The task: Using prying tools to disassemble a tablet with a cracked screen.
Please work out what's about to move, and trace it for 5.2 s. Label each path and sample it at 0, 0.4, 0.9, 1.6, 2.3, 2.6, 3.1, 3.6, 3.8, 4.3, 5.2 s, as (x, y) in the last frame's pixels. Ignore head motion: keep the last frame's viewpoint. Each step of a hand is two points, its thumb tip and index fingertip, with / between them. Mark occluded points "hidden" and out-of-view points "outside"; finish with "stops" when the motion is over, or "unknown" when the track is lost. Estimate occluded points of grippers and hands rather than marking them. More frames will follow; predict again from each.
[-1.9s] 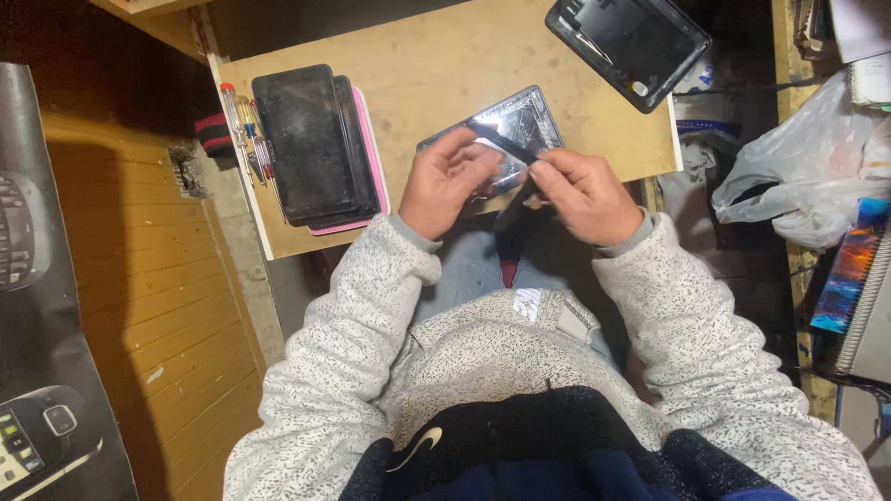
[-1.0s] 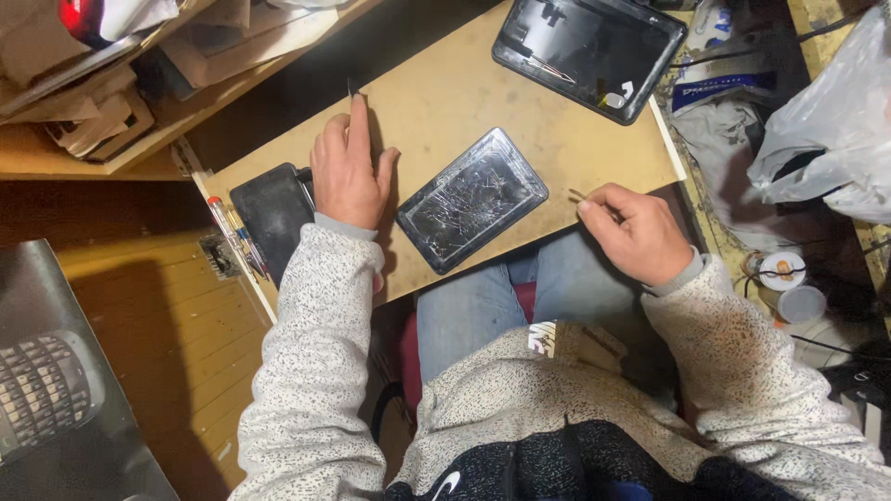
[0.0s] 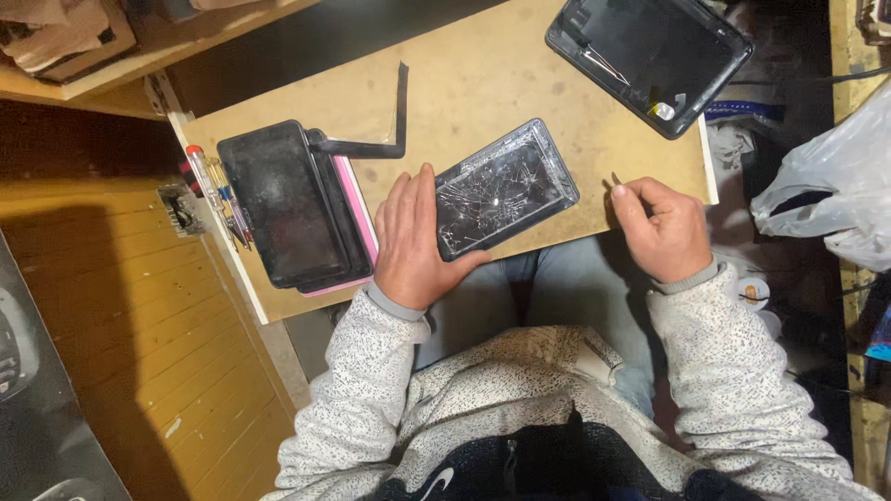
metal prying tool: (620, 188) (616, 182) (612, 180) (592, 175) (581, 177) (577, 182) (558, 193) (560, 192) (559, 189) (552, 189) (556, 176)
left hand: (492, 262)/(428, 167) (499, 251)/(432, 180) (498, 252)/(433, 183) (501, 249)/(439, 181) (502, 250)/(439, 186) (502, 249)/(440, 187) stops
right hand: (622, 188)/(613, 204) (617, 183)/(613, 198) (613, 183)/(614, 201) (598, 174)/(610, 183) (583, 178)/(608, 188) (579, 183)/(608, 196) (554, 197)/(579, 212) (544, 193)/(574, 213) (542, 190)/(567, 210) (556, 190)/(564, 208) (562, 177)/(566, 195)

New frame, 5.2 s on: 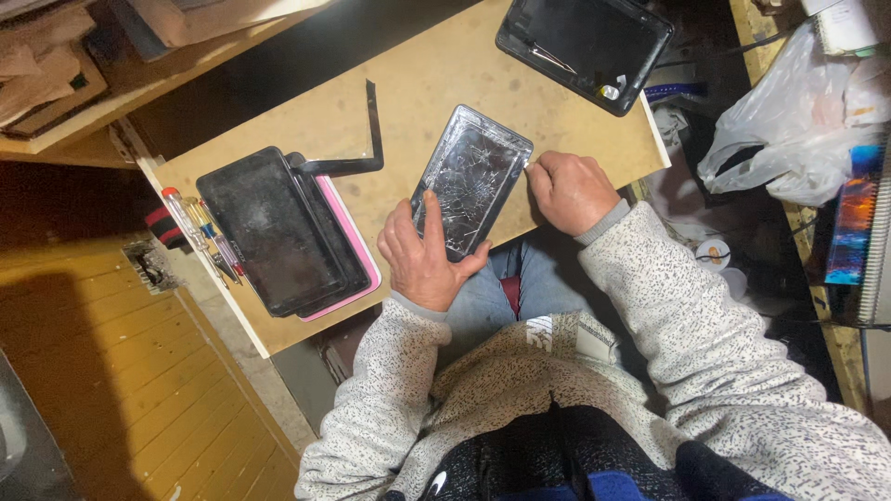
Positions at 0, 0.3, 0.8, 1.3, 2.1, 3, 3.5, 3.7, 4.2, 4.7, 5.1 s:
tablet with cracked screen: (469, 182) (470, 184) (477, 179) (479, 177) (481, 169) (495, 187) (484, 186) (488, 186) (490, 188) (474, 188) (489, 188)
metal prying tool: (528, 167) (523, 166) (554, 179) (553, 189) (533, 198) (584, 163) (583, 175) (598, 193) (587, 204) stops
left hand: (492, 240)/(430, 194) (492, 240)/(429, 193) (524, 218)/(441, 129) (524, 192)/(451, 119) (524, 186)/(450, 114) (539, 216)/(477, 133) (549, 203)/(553, 174) (551, 200)/(554, 180) (557, 195)/(551, 188) (528, 195)/(522, 195) (532, 191)/(522, 195)
right hand: (534, 166)/(540, 183) (526, 166)/(539, 178) (566, 184)/(567, 192) (568, 196)/(566, 209) (540, 203)/(527, 223) (586, 180)/(581, 180) (598, 184)/(589, 179) (609, 199)/(603, 197) (603, 208)/(604, 217) (595, 206)/(606, 223) (593, 208)/(602, 224)

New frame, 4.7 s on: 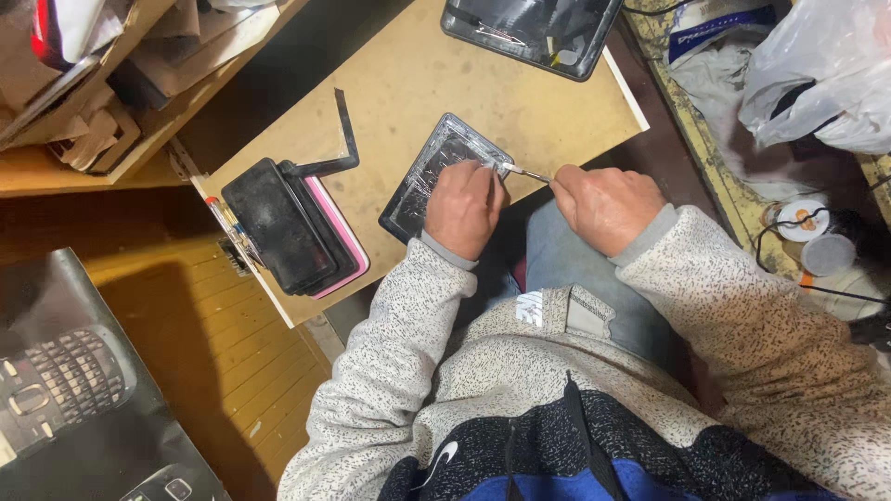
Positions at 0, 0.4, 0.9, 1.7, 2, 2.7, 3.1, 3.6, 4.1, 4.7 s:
metal prying tool: (544, 178) (546, 180) (544, 181) (525, 153) (524, 151) (528, 151) stops
left hand: (494, 176)/(489, 177) (488, 173)/(481, 178) (500, 178)/(485, 180) (507, 195)/(494, 199) (505, 189)/(491, 200) (495, 190)/(484, 209) (488, 191)/(480, 212) (482, 192)/(477, 215) (478, 191)/(477, 214) (475, 191)/(476, 213)
right hand: (552, 183)/(575, 199) (552, 185)/(573, 199) (551, 187)/(570, 200) (508, 170)/(532, 165) stops

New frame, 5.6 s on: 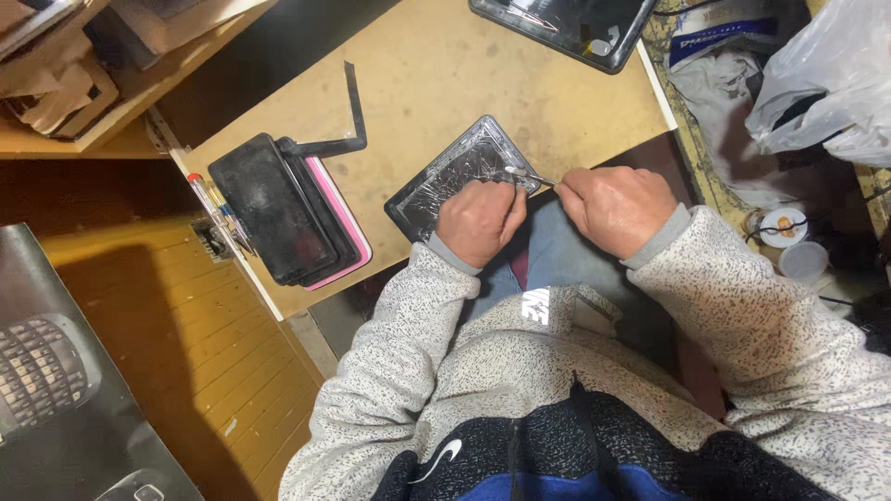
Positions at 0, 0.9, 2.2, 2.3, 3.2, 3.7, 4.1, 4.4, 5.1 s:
metal prying tool: (550, 184) (554, 189) (531, 182) (532, 184) (531, 180) (527, 178) (541, 180) stops
left hand: (523, 191)/(505, 204) (523, 207)/(521, 192) (503, 218)/(434, 142) (503, 228)/(423, 139) (503, 216)/(438, 140) stops
right hand: (560, 187)/(579, 197) (562, 198)/(581, 208) (539, 191)/(554, 199) (540, 191)/(557, 199) (538, 188)/(554, 200) (529, 183)/(548, 196) (530, 184)/(545, 195) (554, 188)/(573, 204) (548, 192)/(561, 213)

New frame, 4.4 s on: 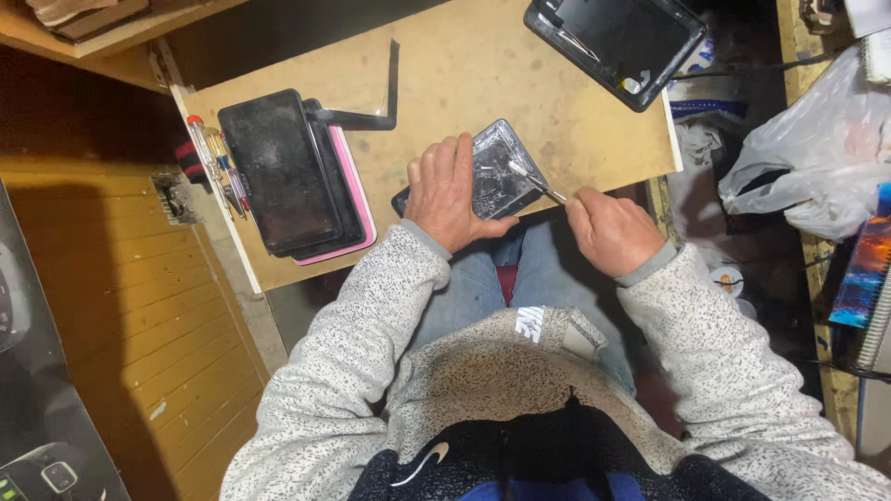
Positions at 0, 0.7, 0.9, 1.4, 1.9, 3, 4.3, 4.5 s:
tablet with cracked screen: (477, 181) (478, 177) (479, 177) (478, 177) (479, 177) (495, 192) (471, 184) (471, 181)
metal prying tool: (560, 198) (547, 199) (547, 196) (548, 189) (547, 179) (521, 114) (540, 120) (540, 120)
left hand: (515, 224)/(468, 136) (514, 225)/(468, 134) (512, 224)/(468, 135) (512, 224)/(468, 136) (512, 224)/(468, 136) (529, 236)/(491, 145) (498, 234)/(440, 163) (500, 230)/(441, 163)
right hand: (571, 202)/(582, 221) (557, 207)/(564, 229) (560, 203)/(566, 224) (556, 194)/(562, 212) (555, 181)/(563, 199) (527, 117)/(539, 134) (509, 164)/(527, 175) (507, 167)/(528, 179)

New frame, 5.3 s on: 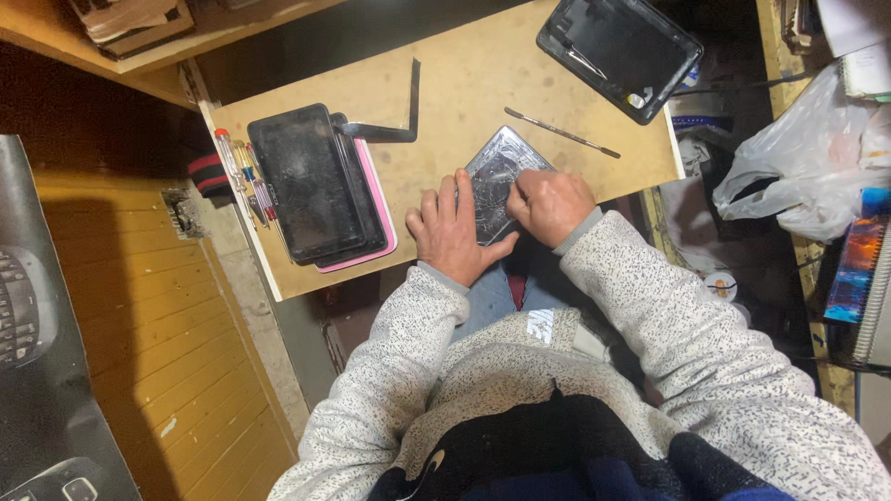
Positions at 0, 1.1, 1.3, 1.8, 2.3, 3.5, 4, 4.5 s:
right hand: (511, 187)/(528, 198) (513, 164)/(525, 171) (516, 168)/(528, 177) (513, 176)/(529, 180) (514, 182)/(533, 184) (512, 163)/(524, 161) (510, 175)/(528, 170) (506, 180)/(527, 172)

